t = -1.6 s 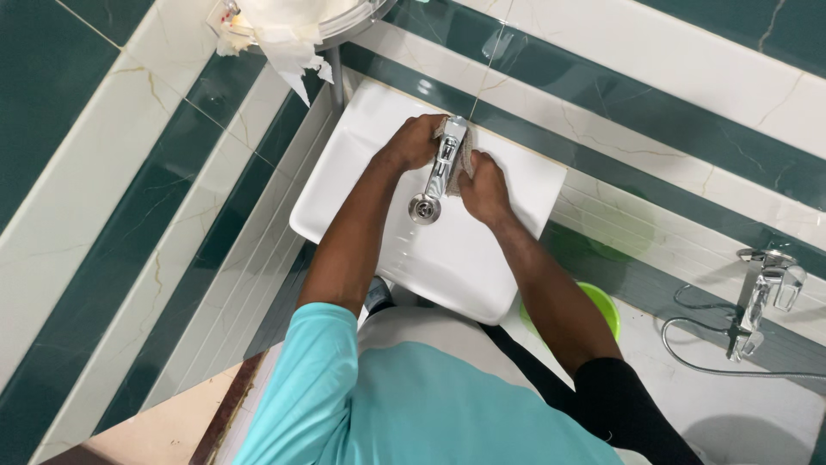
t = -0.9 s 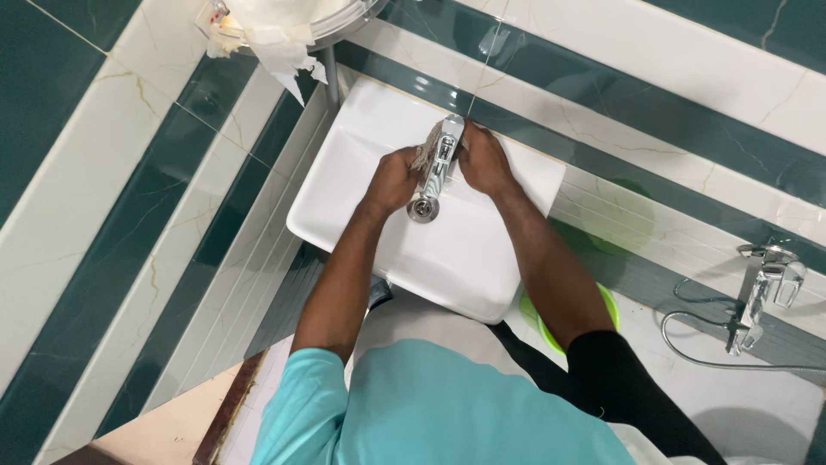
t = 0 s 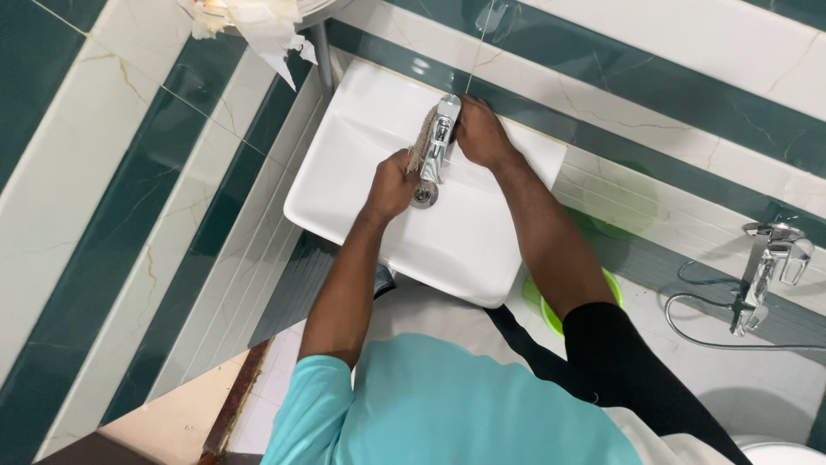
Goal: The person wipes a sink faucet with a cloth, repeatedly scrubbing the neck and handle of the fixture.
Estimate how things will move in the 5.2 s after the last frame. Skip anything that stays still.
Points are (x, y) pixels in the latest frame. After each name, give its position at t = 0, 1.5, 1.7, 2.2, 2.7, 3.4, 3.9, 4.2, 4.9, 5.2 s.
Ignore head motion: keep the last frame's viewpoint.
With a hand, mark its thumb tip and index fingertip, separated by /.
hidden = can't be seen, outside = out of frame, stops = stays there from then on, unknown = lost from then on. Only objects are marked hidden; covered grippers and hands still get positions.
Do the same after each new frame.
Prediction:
grey-brown cloth: (422, 139) (453, 139) (455, 136) (426, 127) (458, 125) (421, 139) (446, 108) (447, 107) (465, 139) (466, 153)
left hand: (414, 171)/(423, 160) (420, 141)/(420, 122) (420, 138)/(417, 118) (422, 152)/(412, 150) (425, 141)/(415, 139) (421, 175)/(412, 169) (435, 132)/(431, 129) (441, 130)/(435, 124) (429, 137)/(423, 131) (436, 128)/(431, 117)
right hand: (455, 126)/(438, 114) (459, 159)/(464, 149) (451, 157)/(463, 156) (464, 134)/(471, 134) (462, 138)/(472, 137) (456, 126)/(460, 114) (467, 140)/(482, 139) (461, 151)/(472, 147) (468, 160)/(476, 152) (468, 184)/(479, 175)

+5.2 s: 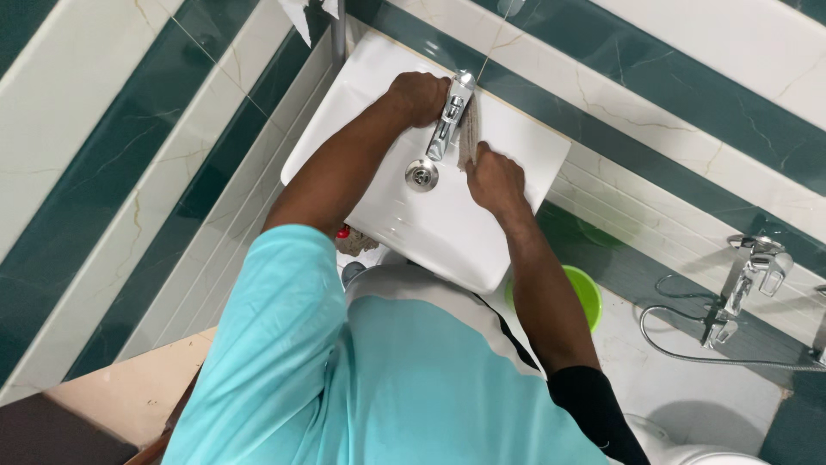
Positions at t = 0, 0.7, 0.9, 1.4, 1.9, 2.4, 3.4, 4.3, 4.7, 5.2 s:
grey-brown cloth: (470, 132) (429, 117) (466, 129) (429, 121) (468, 123) (430, 115) (433, 113) (432, 100) stops
left hand: (442, 105)/(438, 94) (424, 141)/(416, 131) (439, 105)/(430, 97) (426, 153)/(426, 149) (434, 115)/(429, 109) (426, 158)/(427, 149) (425, 150)/(428, 140) (412, 114)/(407, 98) (423, 113)/(442, 99) (428, 134)/(440, 79)
right hand: (469, 161)/(481, 155) (468, 128)/(478, 122) (465, 159)/(477, 156) (474, 117)/(477, 109) (466, 150)/(480, 146) (469, 112)/(476, 96) (471, 127)/(474, 119) (478, 152)/(468, 134) (456, 130)/(460, 80) (446, 110)/(469, 84)

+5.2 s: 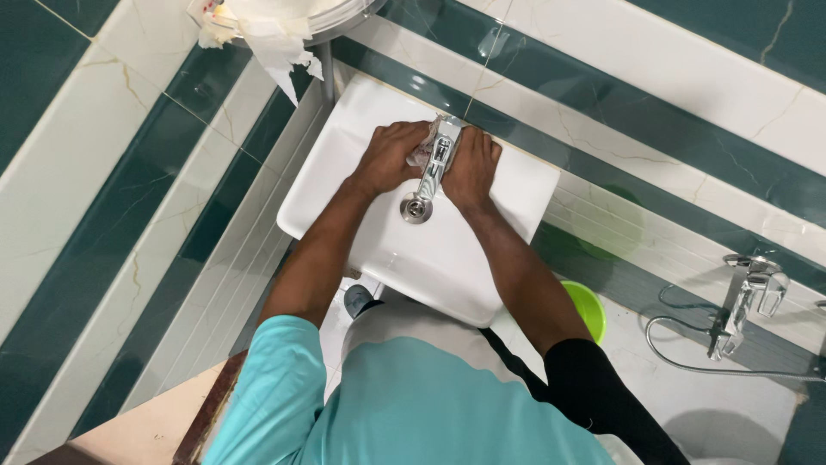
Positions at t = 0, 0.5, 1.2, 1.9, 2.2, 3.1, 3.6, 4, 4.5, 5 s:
grey-brown cloth: (423, 147) (434, 141) (431, 145) (451, 164) (450, 170) (456, 150) (423, 113) (439, 127) (443, 115) (445, 114)
left hand: (424, 175)/(432, 123) (419, 150)/(434, 137) (422, 108)/(421, 94) (445, 103)/(458, 108) (429, 86)/(459, 98) (427, 96)/(458, 119) (406, 98)/(450, 107) (416, 98)/(452, 102) (406, 94)/(438, 92) (416, 103)/(456, 106)
right hand: (440, 149)/(462, 124) (442, 166)/(444, 130) (449, 174)/(436, 137) (455, 104)/(436, 109) (465, 105)/(439, 109) (512, 130)/(480, 128) (424, 125)/(429, 111) (441, 125)/(448, 114) (441, 123)/(458, 108) (448, 118)/(460, 108)

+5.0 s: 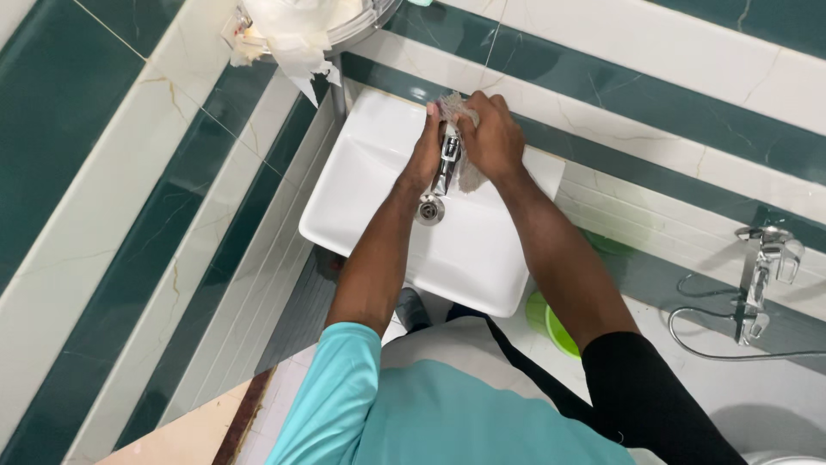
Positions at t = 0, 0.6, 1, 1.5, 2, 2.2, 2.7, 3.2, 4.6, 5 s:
grey-brown cloth: (456, 116) (460, 116) (458, 117) (456, 127) (450, 129) (454, 131) (459, 117) (460, 83) (435, 145) (447, 147)
left hand: (429, 108)/(464, 111) (438, 114)/(472, 125) (432, 114)/(464, 129) (430, 115)/(466, 130) (426, 118)/(458, 122) (427, 119)/(461, 128) (463, 158)/(462, 130) (462, 164)/(459, 128) (447, 139)/(461, 118) (459, 156)/(462, 121)
right hand: (459, 119)/(469, 110) (461, 124)/(466, 115) (461, 122)/(466, 112) (457, 128)/(466, 119) (454, 138)/(457, 126) (454, 133)/(461, 125) (459, 113)/(464, 112) (464, 82)/(475, 65) (429, 167)/(433, 141) (442, 172)/(449, 147)

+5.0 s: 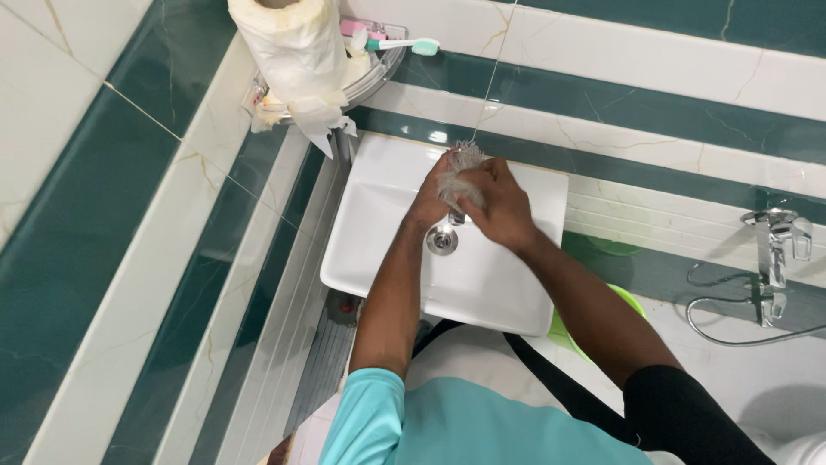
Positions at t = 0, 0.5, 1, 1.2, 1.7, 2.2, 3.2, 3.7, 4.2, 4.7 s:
grey-brown cloth: (462, 177) (525, 159) (521, 165) (532, 170) (548, 185) (565, 201) (560, 207) (546, 165) (465, 134) (465, 148)
chrome sink faucet with lever handle: (456, 216) (456, 216) (493, 187) (503, 193) (523, 200) (530, 205) (515, 191) (488, 183) (483, 169) (482, 174)
left hand: (471, 182)/(468, 149) (489, 201)/(466, 151) (482, 189)/(471, 145) (482, 190)/(474, 148) (472, 188)/(480, 151) (495, 168)/(494, 163) (494, 174)/(491, 163) (486, 147)/(484, 143) (495, 175)/(480, 157) (489, 184)/(473, 158)
right hand: (460, 201)/(464, 176) (524, 164)/(537, 142) (517, 168)/(532, 145) (529, 174)/(544, 153) (546, 188)/(559, 167) (562, 203)/(576, 183) (560, 210)/(573, 191) (547, 168)/(563, 143) (466, 145)/(469, 119) (466, 166)/(468, 145)

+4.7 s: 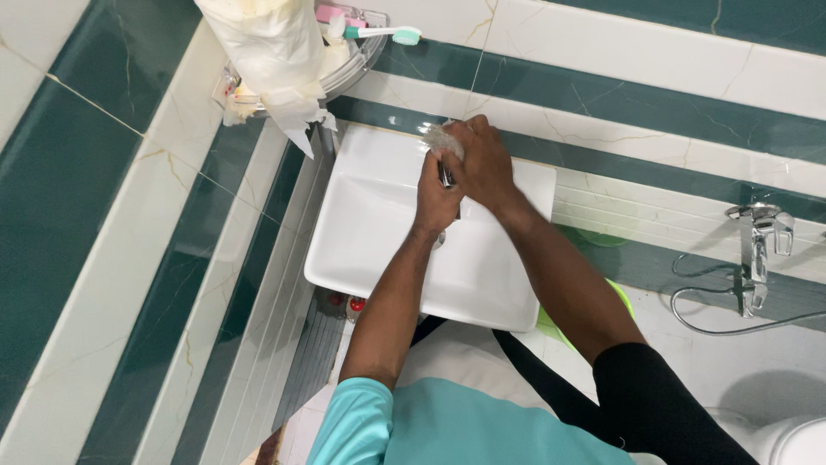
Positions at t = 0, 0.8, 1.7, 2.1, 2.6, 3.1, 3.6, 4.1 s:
grey-brown cloth: (443, 141) (449, 156) (444, 172) (448, 183) (519, 209) (474, 222) (443, 204) (446, 211)
chrome sink faucet with lever handle: (447, 174) (459, 209) (454, 171) (452, 154) (451, 173) (454, 170) (472, 158) (474, 157)
left hand: (468, 177)/(452, 151) (462, 172)/(452, 144) (461, 171)/(462, 137) (469, 179)/(453, 138) (470, 184)/(438, 132) (469, 194)/(459, 139) (491, 183)/(449, 165) (496, 168)/(457, 160)
right hand: (443, 159)/(446, 138) (448, 183)/(453, 160) (445, 189)/(450, 164) (442, 197)/(450, 168) (528, 197)/(526, 192) (470, 234)/(481, 209) (448, 212)/(448, 187) (447, 231)/(443, 207)

